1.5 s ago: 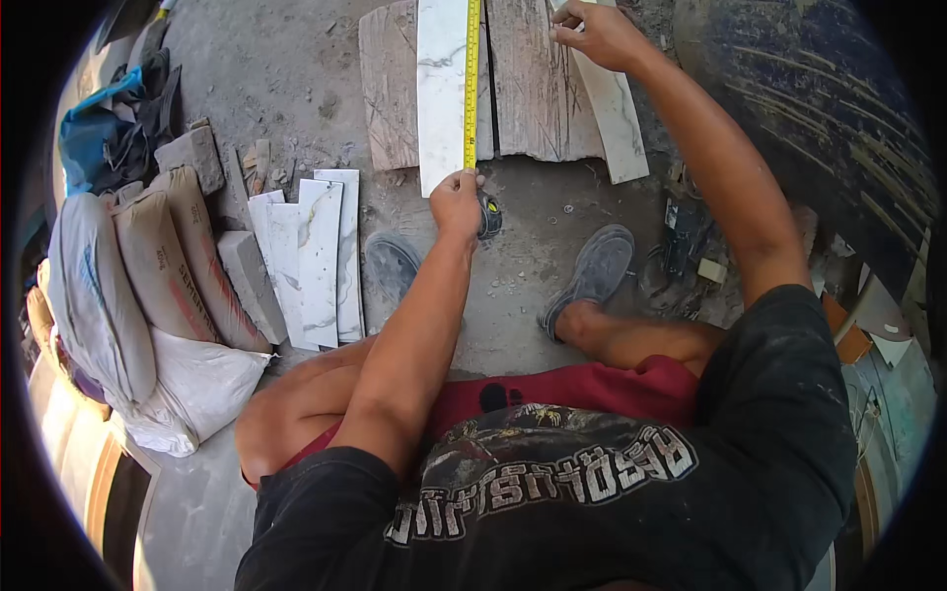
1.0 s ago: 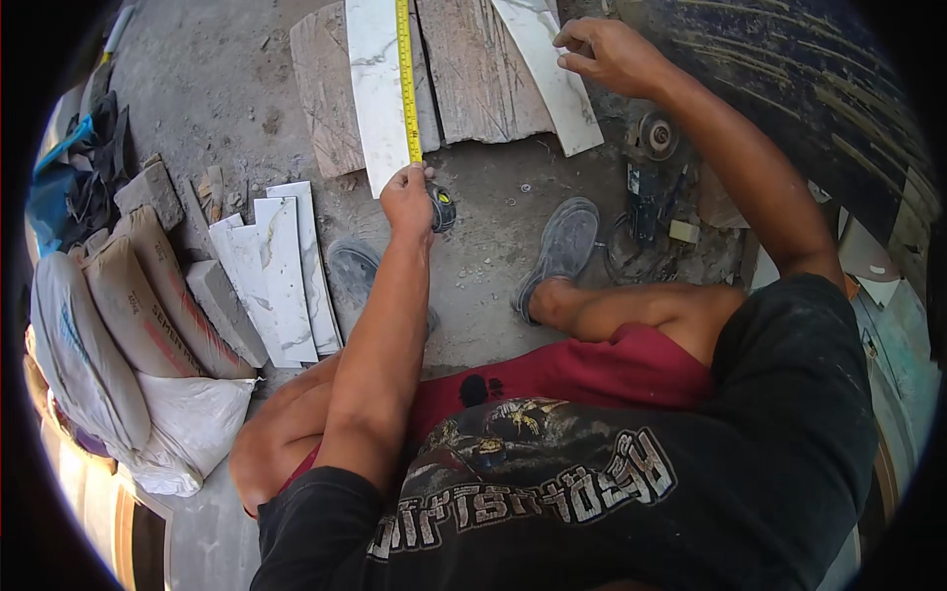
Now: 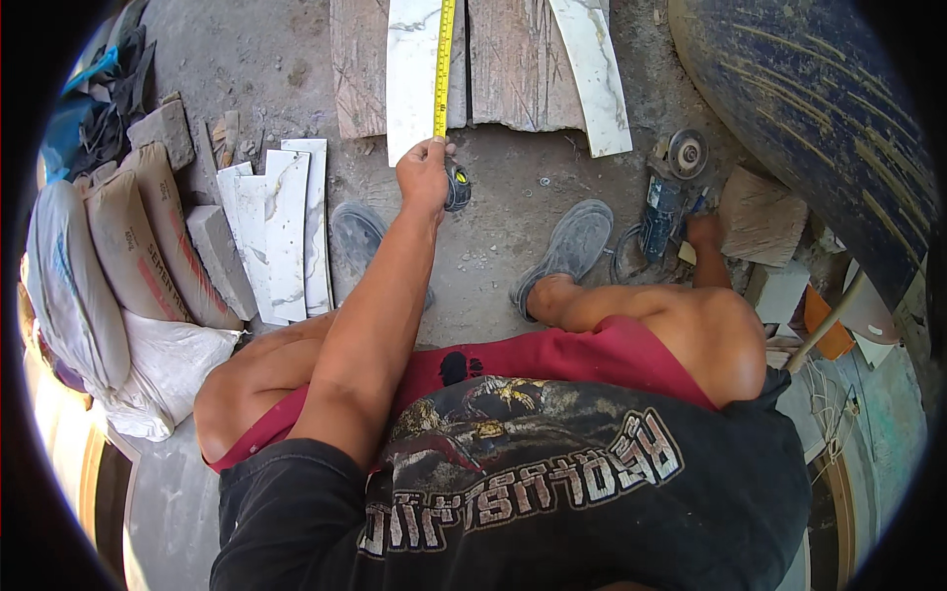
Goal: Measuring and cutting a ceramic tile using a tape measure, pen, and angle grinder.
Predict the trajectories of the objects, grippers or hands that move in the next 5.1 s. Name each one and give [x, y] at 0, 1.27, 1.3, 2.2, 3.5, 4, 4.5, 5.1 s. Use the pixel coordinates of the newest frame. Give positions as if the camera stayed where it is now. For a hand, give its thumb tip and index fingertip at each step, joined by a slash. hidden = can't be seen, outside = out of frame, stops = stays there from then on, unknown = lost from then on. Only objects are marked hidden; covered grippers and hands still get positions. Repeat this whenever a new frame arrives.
blue pen with white end: [700, 202] [501, 92] [501, 92] [493, 100] stops
right hand: [684, 216]/[700, 224] [466, 108]/[475, 99] [466, 110]/[475, 100] [460, 115]/[469, 106] stops

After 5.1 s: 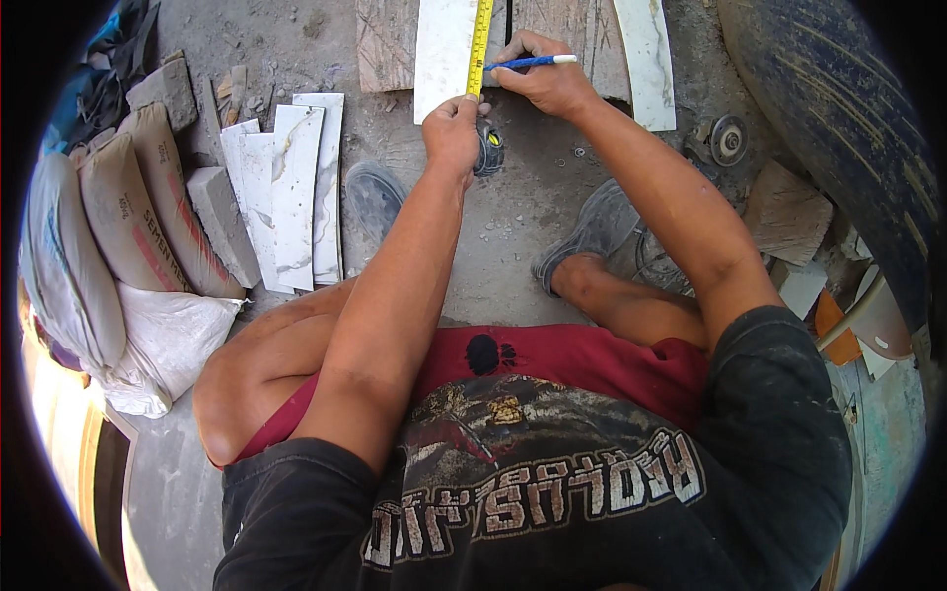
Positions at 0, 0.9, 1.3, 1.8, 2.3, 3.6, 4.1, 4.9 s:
tape measure with yellow blade: [490, 149] [490, 149] [491, 150] [490, 149] [491, 150] [489, 150] [489, 153] [439, 160]
blue pen with white end: [530, 62] [531, 62] [532, 61] [532, 60] [531, 61] [530, 61] [556, 38] [561, 9]
left hand: [472, 97]/[480, 99] [473, 96]/[482, 100] [473, 96]/[482, 100] [473, 95]/[482, 99] [472, 96]/[481, 100] [472, 96]/[481, 99] [473, 97]/[483, 101] [426, 110]/[434, 114]

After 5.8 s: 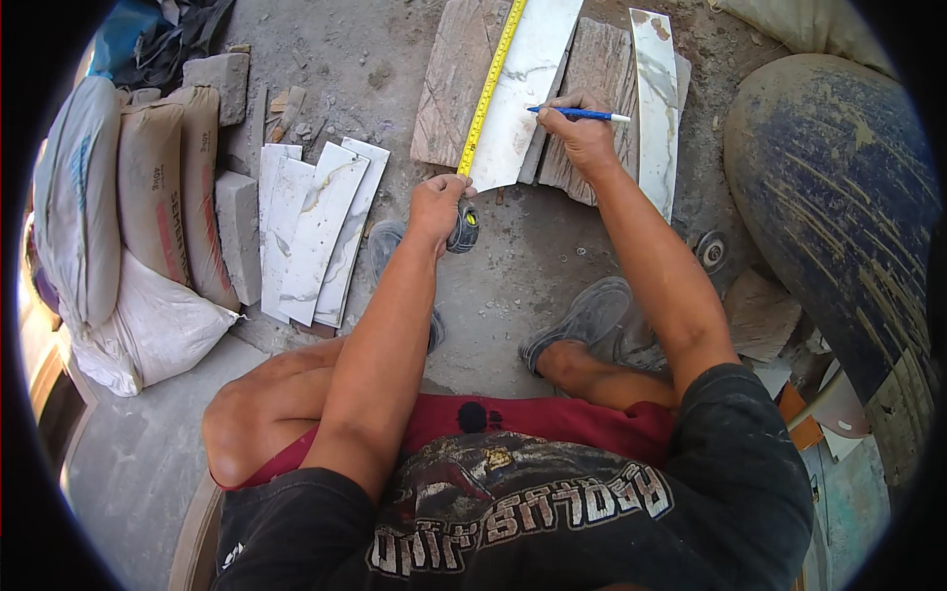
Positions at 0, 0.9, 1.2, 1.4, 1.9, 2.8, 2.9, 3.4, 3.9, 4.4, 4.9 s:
tape measure with yellow blade: [463, 228] [481, 226] [480, 224] [475, 223] [476, 222] [481, 222] stops
blue pen with white end: [580, 112] [486, 104] [488, 105] [480, 110] [478, 109] [480, 112] stops
right hand: [539, 112]/[549, 109] [471, 128]/[481, 116] [473, 130]/[483, 118] [469, 140]/[480, 125] [469, 144]/[483, 123] stops

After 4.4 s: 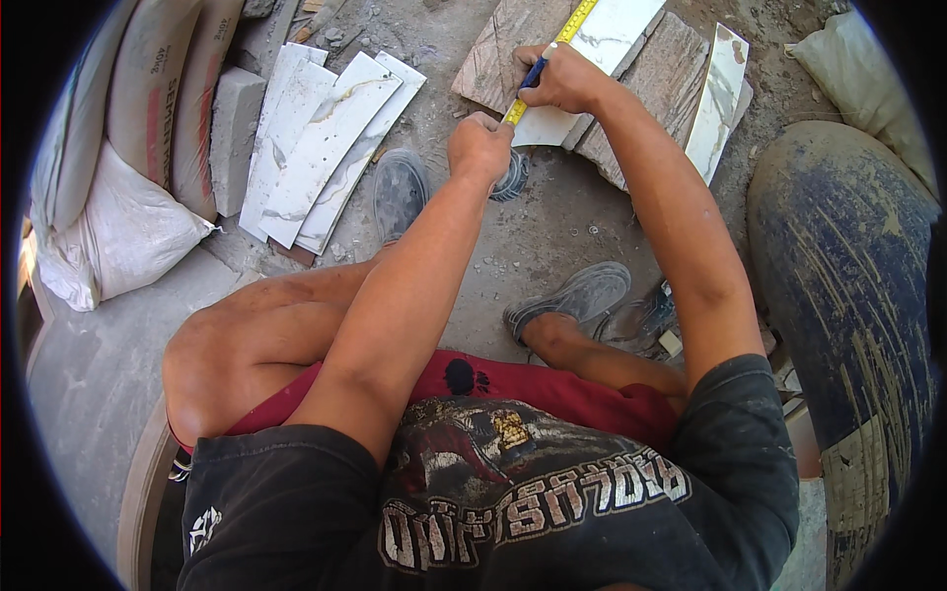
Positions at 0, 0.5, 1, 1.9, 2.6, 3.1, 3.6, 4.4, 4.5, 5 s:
tape measure with yellow blade: [511, 176] [511, 176] [509, 172] [550, 115] [451, 176] [459, 170] [468, 163] stops
blue pen with white end: [534, 69] [534, 70] [536, 68] hidden [673, 176] [694, 185] [659, 193] [541, 154] stops
wide white marble tile with curved notch: [608, 33] [608, 33] [608, 33] [608, 33] [608, 33] [580, 57] [563, 62] [595, 27] stops
narrow white marble tile strip with brown patch: [719, 103] [719, 103] [719, 103] [719, 103] [702, 133] [712, 141] [634, 86] [522, 92] stops
left hand: [510, 127]/[499, 137] [508, 127]/[496, 136] [506, 126]/[495, 134] [545, 35]/outside [446, 132]/[422, 134] [493, 127]/[495, 124] [488, 85]/[474, 75] outside/[446, 7] outside/[444, 3] outside
right hand: [520, 98]/[533, 81] [521, 98]/[535, 79] [520, 96]/[532, 79] [734, 17]/[721, 6] [660, 177]/[700, 177] [680, 188]/[700, 176] [657, 204]/[684, 162] [537, 167]/[567, 131] [535, 163]/[564, 128] [540, 159]/[565, 126]

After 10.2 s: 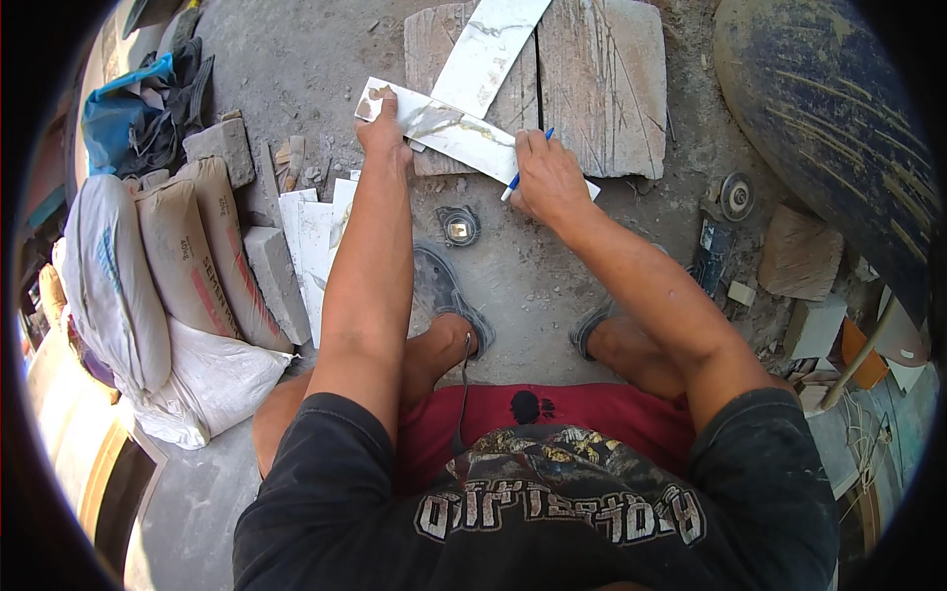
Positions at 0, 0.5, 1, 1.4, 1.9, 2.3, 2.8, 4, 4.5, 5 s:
blue pen with white end: [516, 179] [518, 177] [518, 178] [518, 177] [518, 178] [518, 178] [520, 178] [522, 178] [500, 65] [462, 67]
left hand: [389, 92]/[381, 91] [390, 92]/[380, 94] [389, 93]/[380, 95] [391, 93]/[381, 94] [406, 99]/[380, 99] [408, 100]/[384, 96] [411, 101]/[386, 96] [435, 112]/[350, 114] stops
right hand: [523, 187]/[525, 144] [524, 187]/[526, 143] [523, 191]/[525, 143] [524, 188]/[527, 144] [523, 188]/[525, 144] [525, 187]/[527, 144] [526, 187]/[527, 145] [530, 182]/[531, 134] [482, 79]/[474, 68] [447, 87]/[449, 79]

